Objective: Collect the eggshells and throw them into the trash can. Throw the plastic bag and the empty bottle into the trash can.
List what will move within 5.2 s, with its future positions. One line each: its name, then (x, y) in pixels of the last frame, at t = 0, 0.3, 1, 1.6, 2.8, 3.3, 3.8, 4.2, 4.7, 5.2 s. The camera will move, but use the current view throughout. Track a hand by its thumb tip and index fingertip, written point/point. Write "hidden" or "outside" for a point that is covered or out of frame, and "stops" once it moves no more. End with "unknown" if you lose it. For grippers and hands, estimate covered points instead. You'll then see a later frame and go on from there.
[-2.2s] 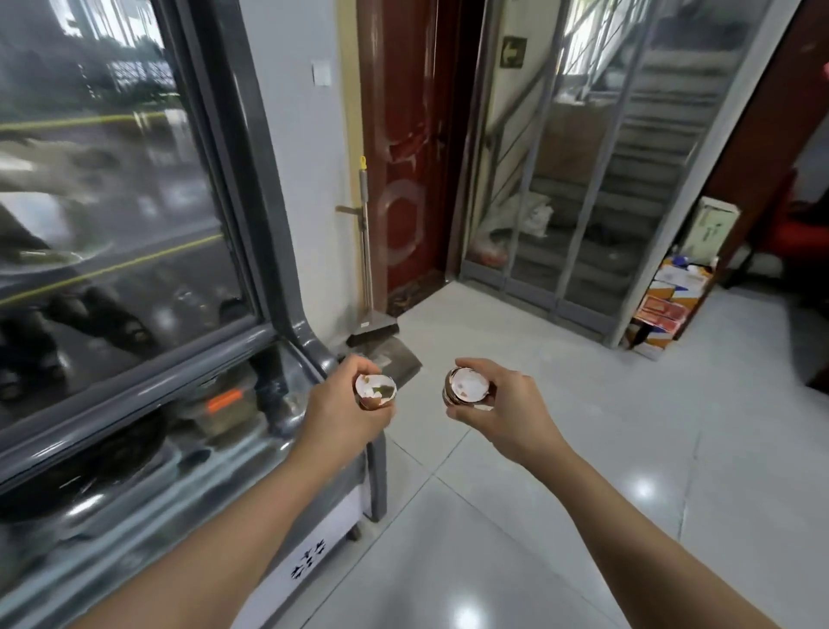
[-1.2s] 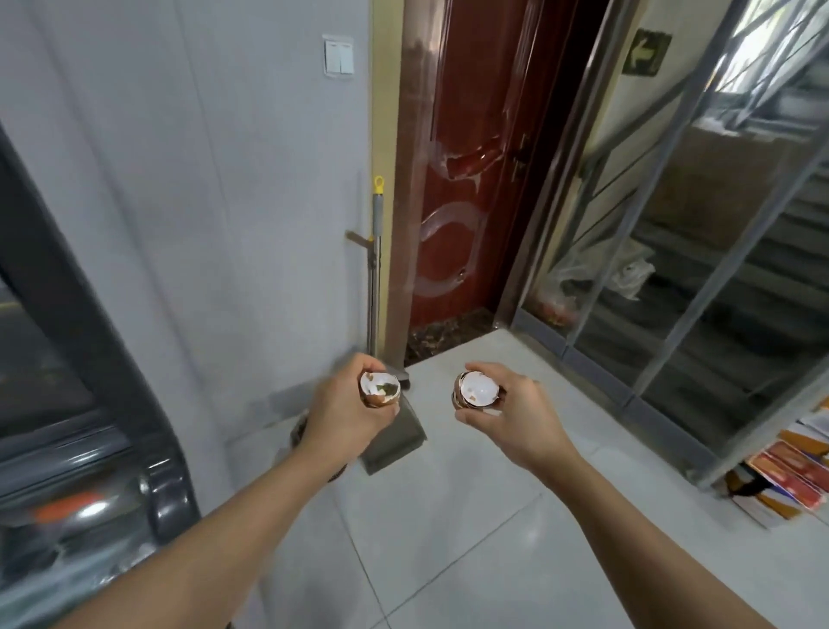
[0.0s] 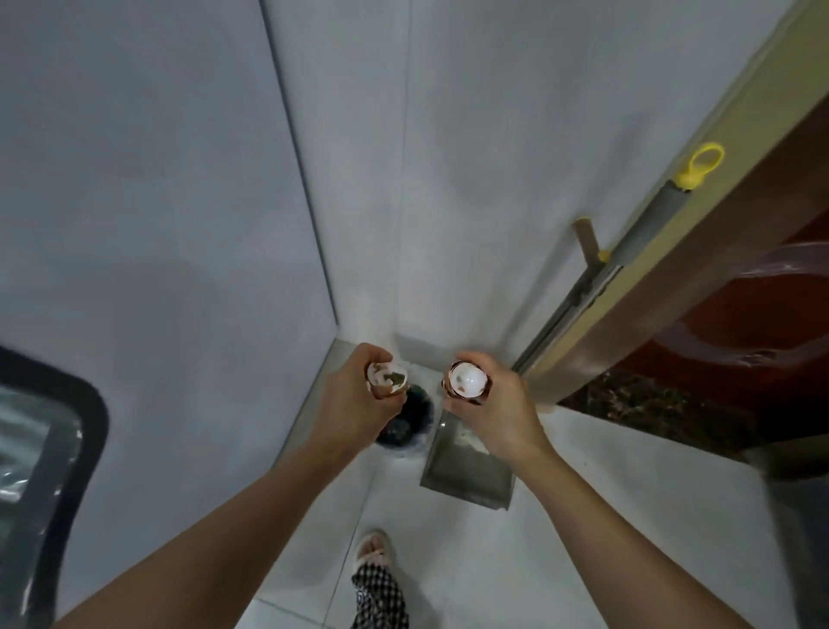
eggshell with green scraps: (386, 379) (380, 360) (384, 410) (389, 419) hidden hidden hidden hidden hidden hidden
stacked eggshell halves, white inside: (466, 380) (437, 361) (411, 409) (402, 422) (402, 422) hidden hidden hidden hidden hidden
left hand: (404, 396)/(392, 365) (391, 370)/(382, 348) (392, 415)/(383, 402) (390, 422)/(380, 406) (360, 333)/(338, 300) (275, 436)/(216, 384) outside unknown
right hand: (442, 404)/(450, 365) (419, 380)/(423, 348) (402, 419)/(406, 399) (405, 426)/(409, 403) (386, 338)/(394, 293) (349, 409)/(332, 315) outside unknown

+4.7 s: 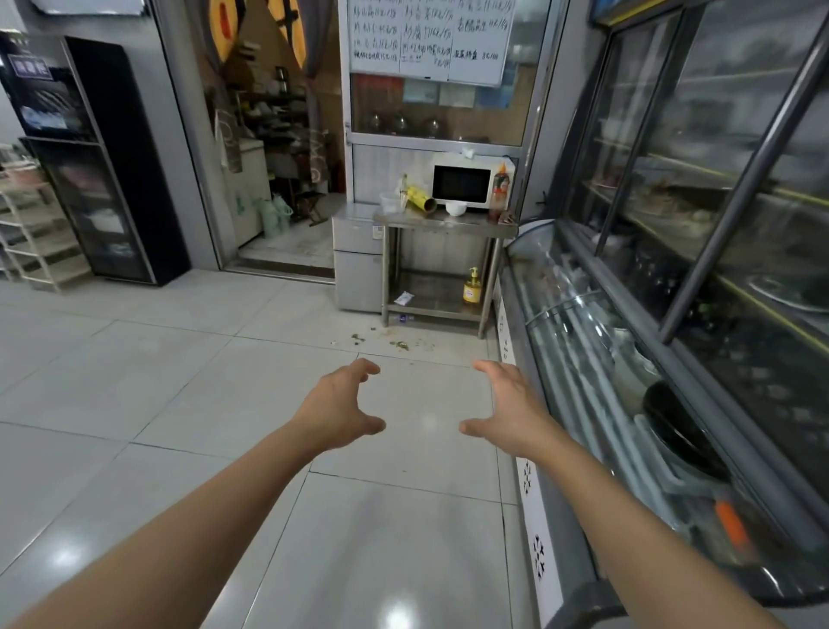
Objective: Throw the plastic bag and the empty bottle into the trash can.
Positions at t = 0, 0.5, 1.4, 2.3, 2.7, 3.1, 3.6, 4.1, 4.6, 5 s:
left hand: (384, 421)/(377, 366) (412, 289)/(403, 258) (425, 213)/(424, 195) (436, 186)/(433, 174) (433, 184)/(431, 175) (435, 186)/(435, 178) (431, 183)/(428, 175) (407, 177)/(404, 169) (388, 174)/(388, 167) (393, 170)/(393, 164)
right hand: (458, 419)/(473, 355) (455, 286)/(466, 248) (448, 207)/(463, 183) (454, 182)/(463, 169) (449, 180)/(461, 170) (452, 182)/(464, 173) (445, 180)/(452, 171) (422, 175)/(429, 167) (405, 168)/(414, 162) (411, 162)/(419, 158)

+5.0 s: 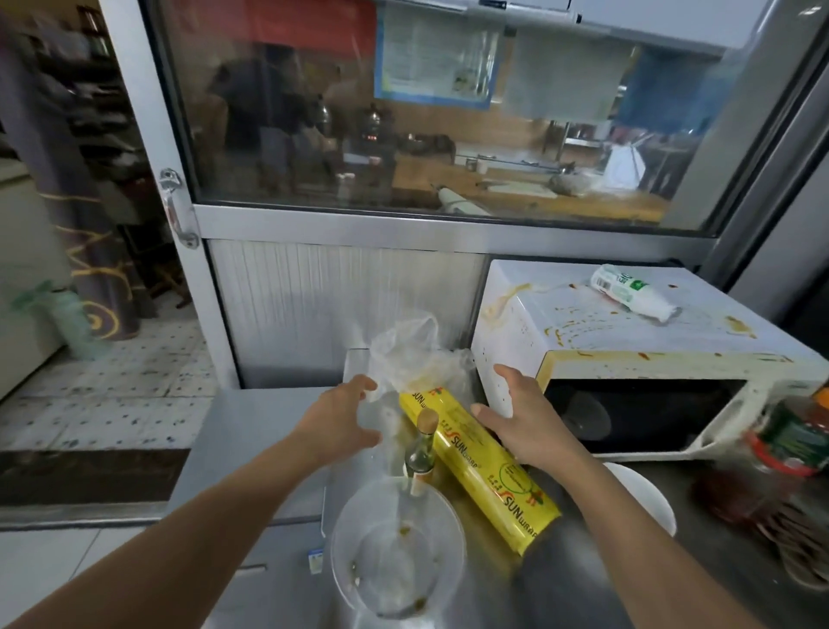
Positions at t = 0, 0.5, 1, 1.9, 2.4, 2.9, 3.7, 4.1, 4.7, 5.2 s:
clear plastic bag: (414, 357) (414, 357) (414, 357) (414, 357) (414, 357) (406, 359) (409, 358) (413, 356) (411, 348) (417, 321)
pale yellow food scrap strip: (501, 301) (501, 301) (506, 297) (411, 305) (399, 354) (400, 356) hidden hidden hidden hidden
left hand: (382, 432)/(375, 383) (447, 360)/(449, 325) (496, 314)/(499, 295) (395, 308)/(401, 305) (389, 363)/(402, 350) (386, 361)/(379, 353) (390, 388)/(415, 354) (405, 379)/(418, 351) (401, 369)/(398, 358) (400, 327)/(405, 323)
right hand: (469, 402)/(491, 360) (462, 360)/(498, 329) (464, 344)/(502, 325) (438, 348)/(476, 331) (431, 347)/(466, 327) (410, 355)/(450, 351) (394, 365)/(413, 349) (406, 352)/(414, 347) (389, 352)/(410, 337) (391, 324)/(412, 293)

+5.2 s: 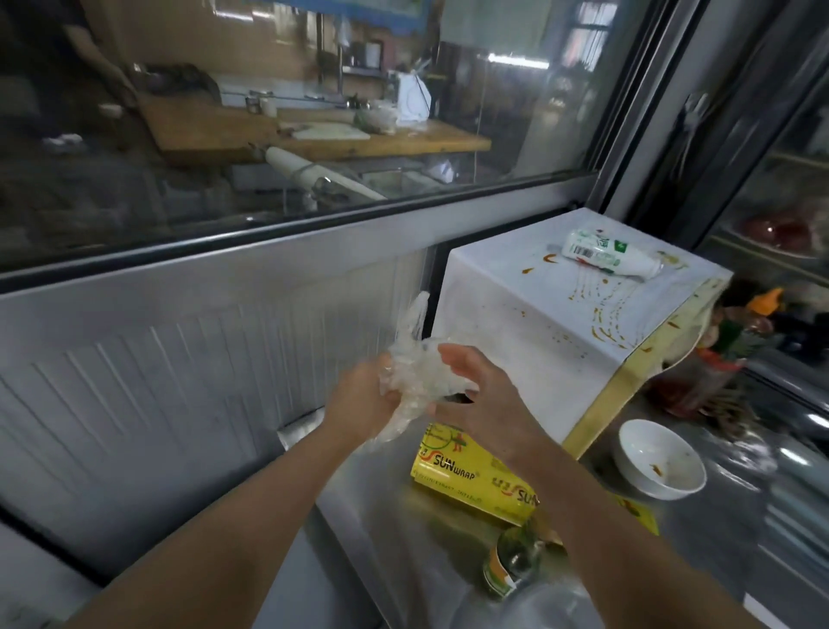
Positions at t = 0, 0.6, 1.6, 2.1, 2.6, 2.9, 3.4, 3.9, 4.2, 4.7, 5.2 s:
clear plastic bag: (414, 372) (516, 332) (572, 252) (615, 279) outside outside hidden hidden hidden hidden hidden
white bottle with green label: (611, 254) (611, 254) (604, 249) (645, 247) outside outside hidden hidden hidden hidden hidden
left hand: (397, 391)/(400, 381) (456, 340)/(454, 313) (511, 277)/(528, 262) (538, 313)/(541, 286) outside outside unknown
right hand: (423, 409)/(431, 348) (587, 346)/(596, 282) (605, 265)/(615, 234) (647, 269)/(656, 238) outside outside unknown

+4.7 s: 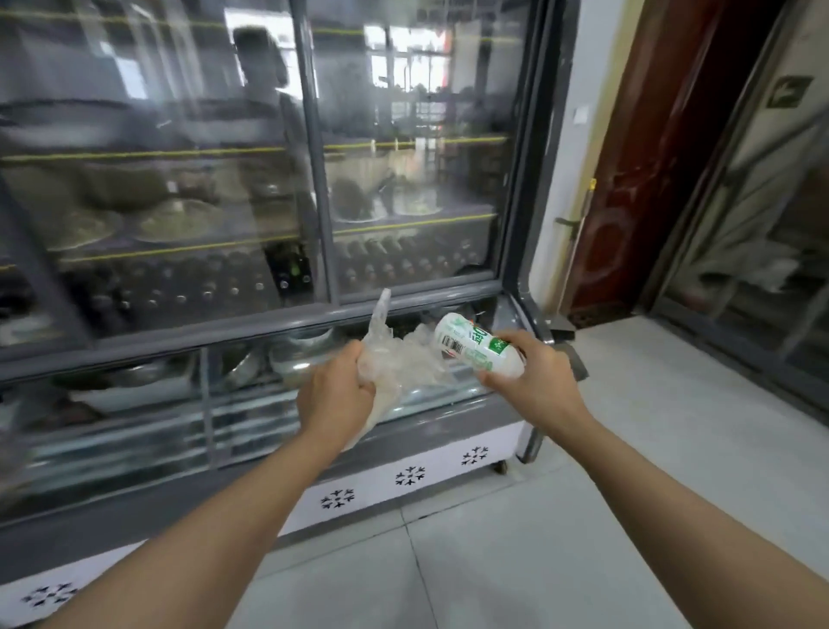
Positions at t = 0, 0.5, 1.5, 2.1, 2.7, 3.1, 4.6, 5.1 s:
clear plastic bag: (399, 366) (581, 321) (662, 263) (636, 243) (588, 250) (554, 268) (521, 358) (521, 366)
white bottle with green label: (478, 346) (655, 323) (706, 260) (671, 239) (614, 241) (578, 254) (538, 337) (524, 347)
left hand: (361, 379)/(363, 372) (545, 328)/(547, 321) (642, 266)/(646, 260) (620, 245)/(624, 239) (580, 250)/(580, 246) (549, 267)/(548, 263) (523, 352)/(516, 349) (523, 352)/(513, 347)
right hand: (477, 374)/(493, 336) (649, 341)/(668, 320) (707, 269)/(716, 258) (676, 244)/(679, 235) (621, 244)/(618, 237) (584, 256)/(581, 251) (542, 338)/(540, 334) (530, 347)/(527, 342)

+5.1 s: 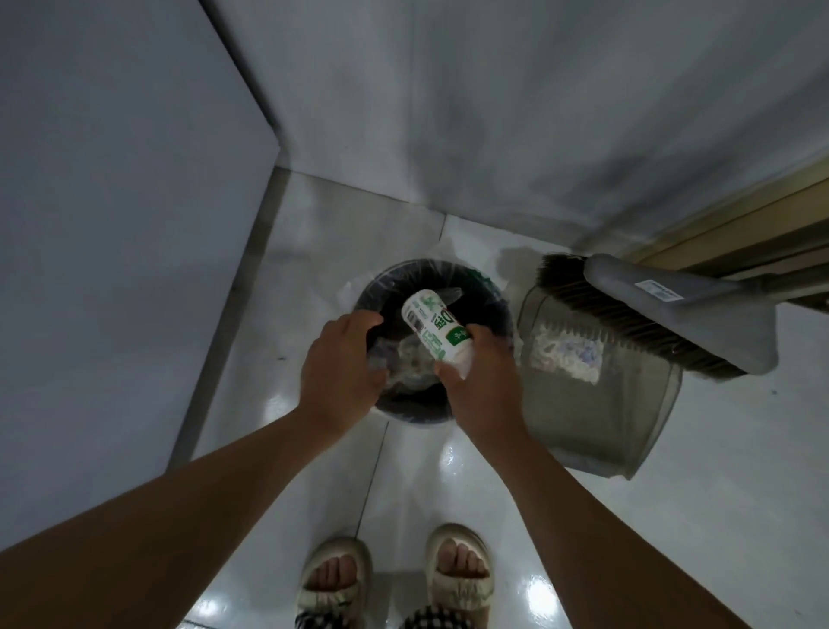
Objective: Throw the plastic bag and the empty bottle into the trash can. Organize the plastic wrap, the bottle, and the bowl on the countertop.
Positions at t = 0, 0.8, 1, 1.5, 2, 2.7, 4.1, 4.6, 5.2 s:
white bottle with green label: (438, 332) (421, 339) (421, 339) (421, 339) (421, 339) hidden hidden hidden hidden
left hand: (383, 366)/(376, 315) (343, 363)/(341, 282) (266, 389)/(260, 218) unknown
right hand: (438, 360)/(466, 322) (445, 379)/(495, 294) (475, 433)/(572, 260) unknown

